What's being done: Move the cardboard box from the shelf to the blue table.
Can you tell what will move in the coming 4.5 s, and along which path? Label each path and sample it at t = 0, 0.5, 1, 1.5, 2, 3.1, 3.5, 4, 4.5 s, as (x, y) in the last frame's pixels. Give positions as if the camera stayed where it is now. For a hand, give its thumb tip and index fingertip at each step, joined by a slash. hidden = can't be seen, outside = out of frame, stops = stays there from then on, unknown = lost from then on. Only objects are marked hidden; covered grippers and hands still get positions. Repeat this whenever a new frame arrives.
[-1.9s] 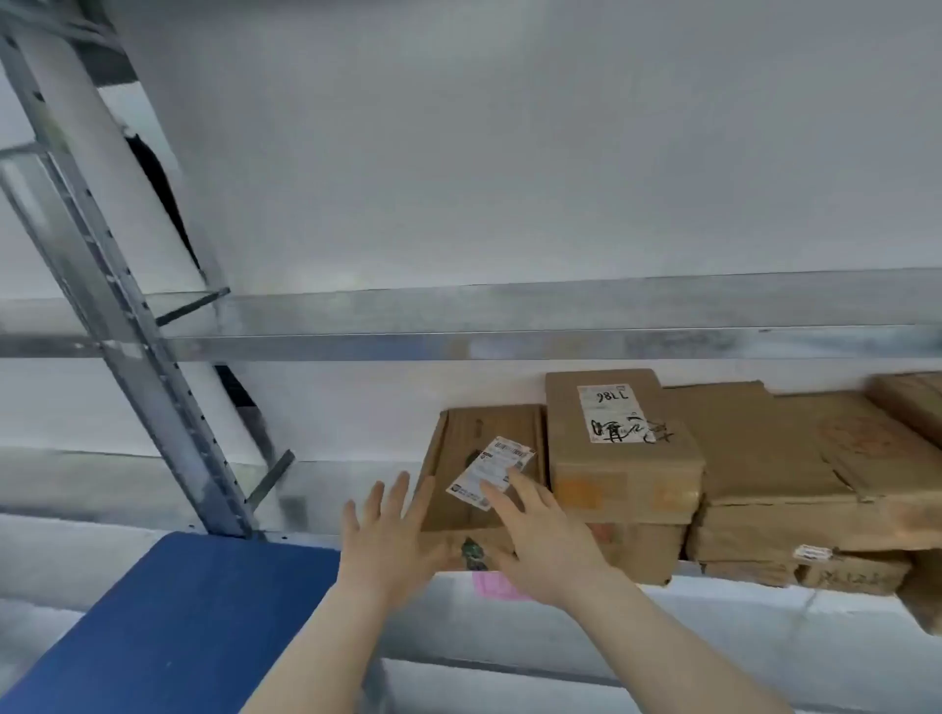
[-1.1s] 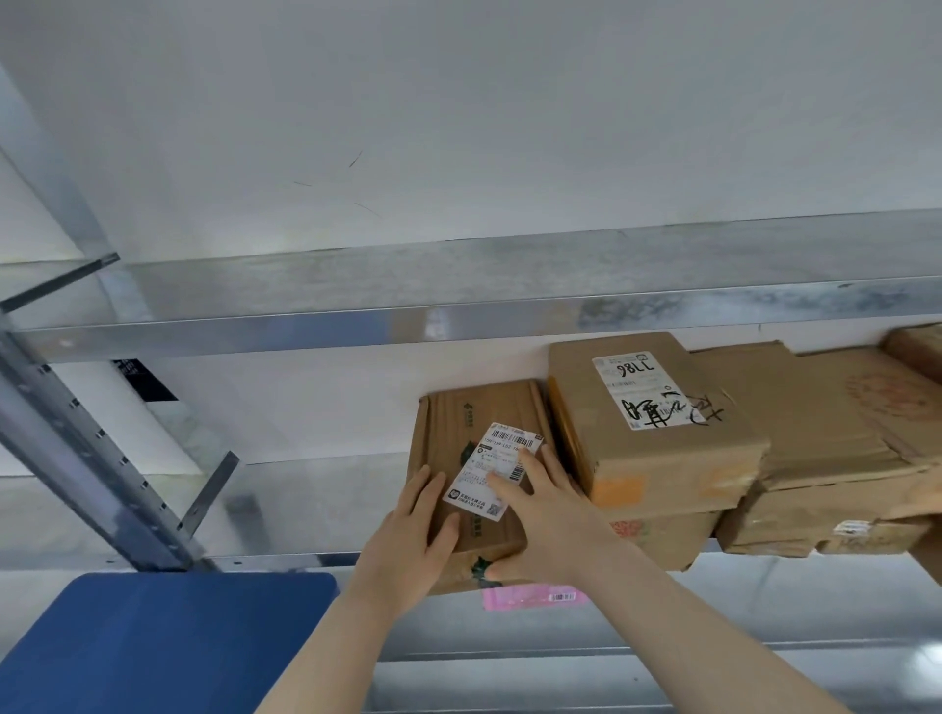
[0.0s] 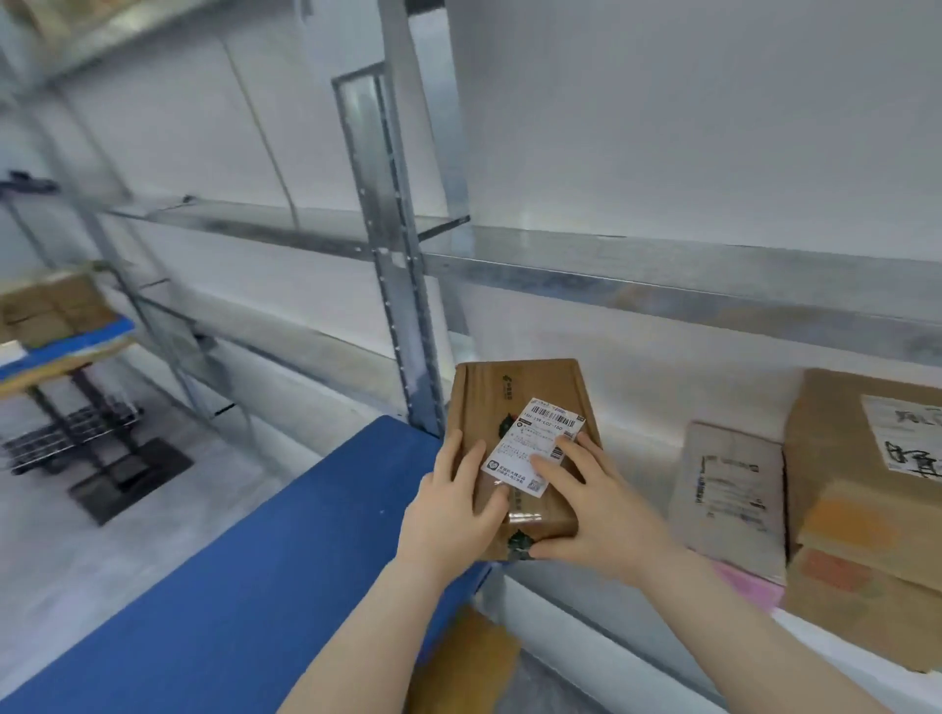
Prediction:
flat cardboard box with green print and slanted label: (521, 449) outside outside outside outside hidden hidden hidden hidden
cardboard box with handwritten label and orange tape patch: (876, 478) (876, 478) (876, 478) (876, 478) (876, 478) (876, 478) (917, 477) (906, 474) (638, 465)
left hand: (506, 482)/(486, 436) outside outside outside outside (865, 529)/(815, 459) (916, 466)/(895, 421) (882, 465)/(867, 423) (626, 477)/(604, 429)
right hand: (526, 548)/(532, 449) outside outside outside outside outside outside outside (660, 466)/(652, 426)

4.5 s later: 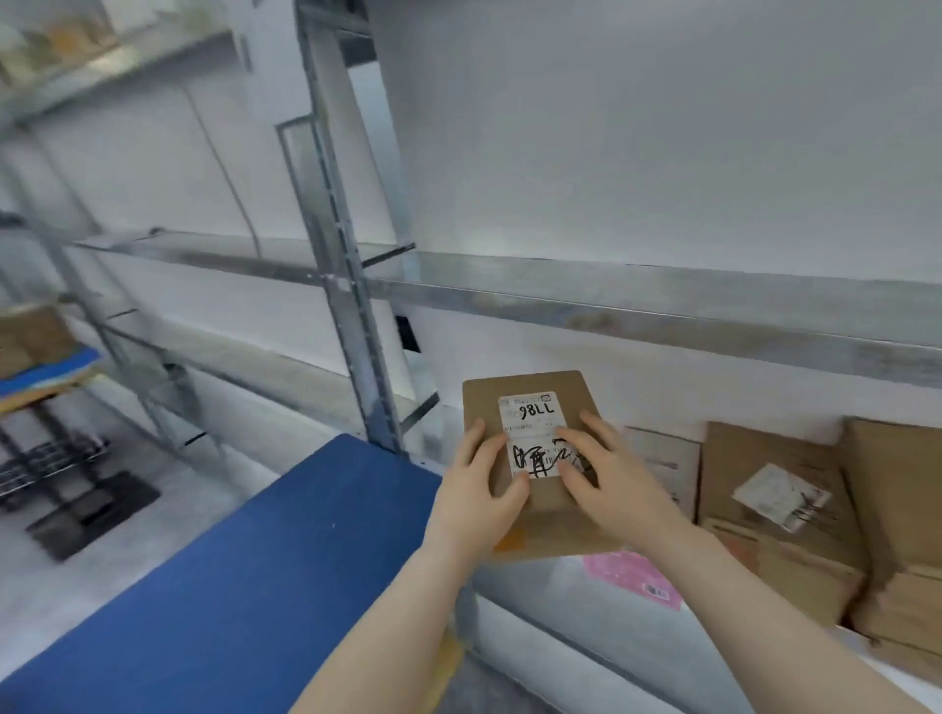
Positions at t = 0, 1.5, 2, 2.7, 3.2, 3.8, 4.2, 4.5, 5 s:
cardboard box with handwritten label and orange tape patch: (539, 459) (41, 671) (30, 678) stops
plain creased cardboard box with small sticker: (901, 523) (901, 523) (901, 523) (901, 523) outside outside outside (831, 496) (285, 521)
left hand: (526, 470)/(512, 430) (11, 708)/outside (191, 526)/(180, 498) outside/(937, 476) outside/(936, 475) outside outside (796, 482)/(755, 413) (300, 518)/(274, 473)
right hand: (560, 460)/(557, 425) (61, 659)/(55, 630) (280, 516)/(286, 479) outside outside outside outside (815, 471)/(805, 419) (320, 499)/(310, 456)

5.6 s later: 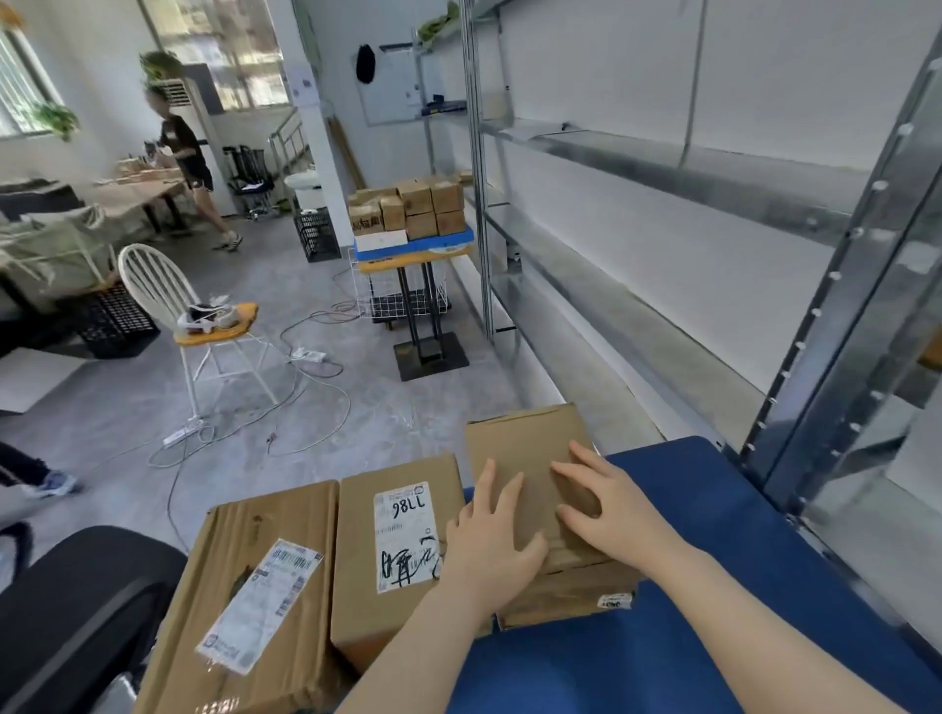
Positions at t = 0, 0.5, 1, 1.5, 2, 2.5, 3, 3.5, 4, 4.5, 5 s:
cardboard box with round red stamp: hidden hidden hidden hidden hidden hidden hidden (923, 692) (720, 481) (643, 492) (636, 494)
left hand: (542, 533)/(523, 472) (538, 532)/(519, 481) outside unknown
right hand: (555, 507)/(548, 459) (564, 515)/(558, 466) outside unknown

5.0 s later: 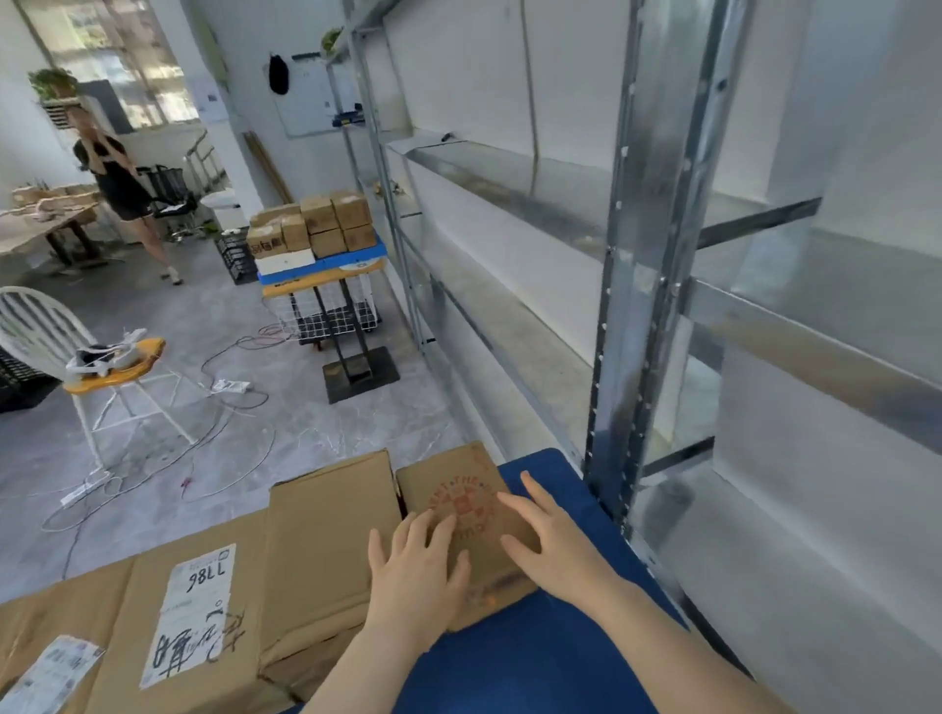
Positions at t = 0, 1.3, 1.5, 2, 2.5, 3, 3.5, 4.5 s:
narrow taped cardboard box with red lettering: hidden hidden hidden hidden hidden outside (613, 551) (549, 495)

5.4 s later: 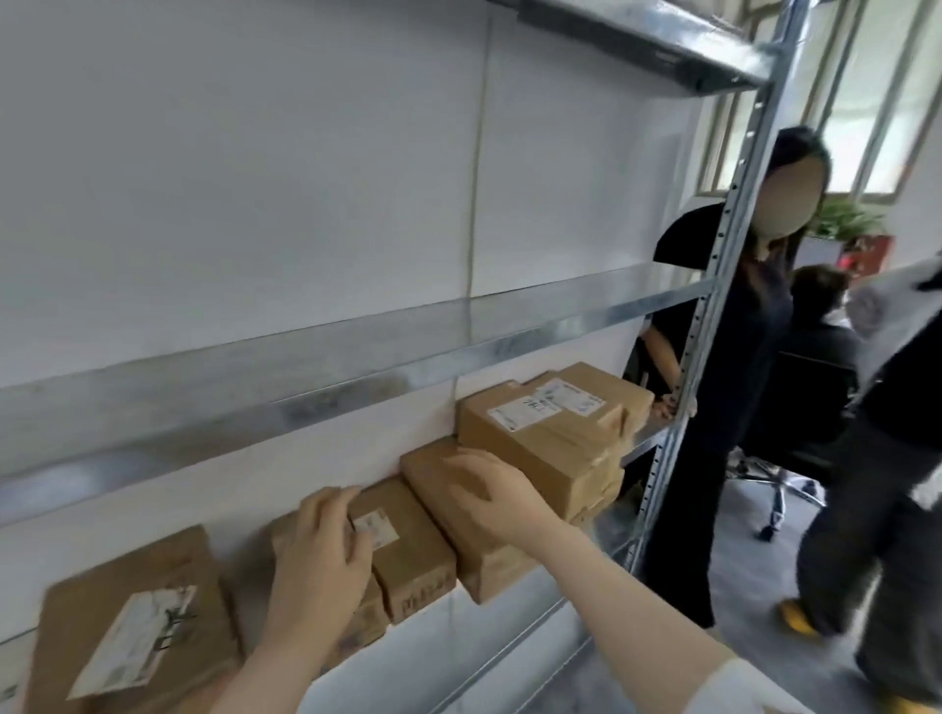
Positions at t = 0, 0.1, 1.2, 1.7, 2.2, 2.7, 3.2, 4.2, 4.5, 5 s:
long taped cardboard box with 7786 label: (537, 445) (537, 445) (538, 444) outside hidden hidden hidden hidden hidden hidden
left hand: (359, 529)/(359, 490) (440, 496)/(436, 462) (526, 463)/(491, 436) outside unknown
right hand: (456, 487)/(444, 459) (524, 457)/(511, 433) (537, 457)/(516, 430) outside unknown

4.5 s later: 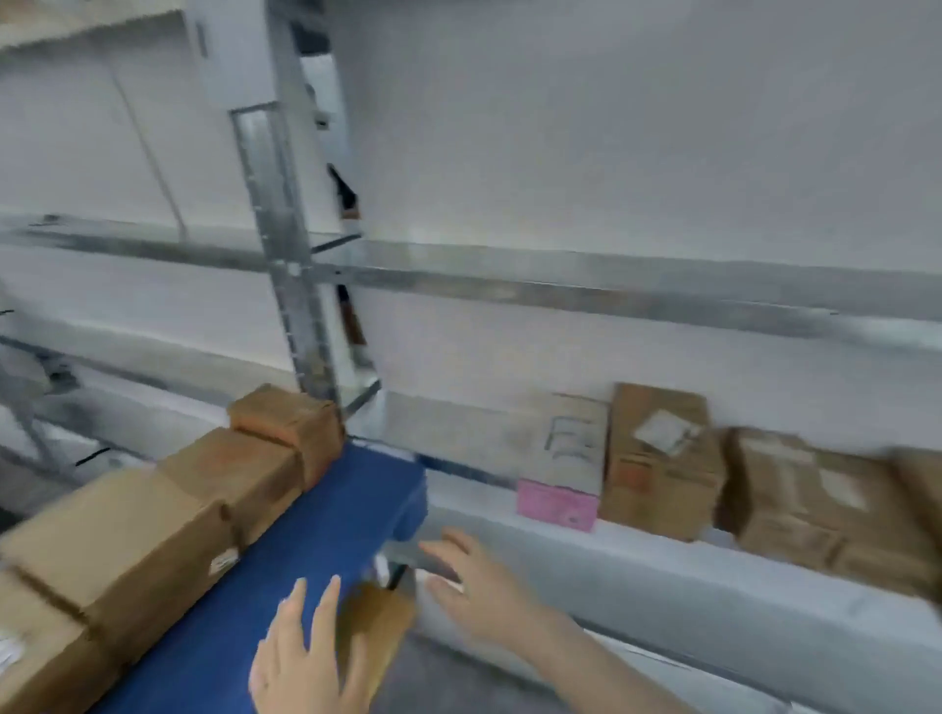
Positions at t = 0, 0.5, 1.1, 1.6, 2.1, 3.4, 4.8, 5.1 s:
small cardboard box with label and handwritten characters: outside outside outside outside outside (259, 650) (202, 653) (186, 669)
left hand: (349, 635)/(326, 587) outside/(938, 534) outside outside outside (287, 638)/(217, 642) outside outside
right hand: (430, 575)/(420, 536) outside outside outside outside (281, 618)/(252, 612) (195, 593)/(185, 571) (179, 600)/(171, 575)

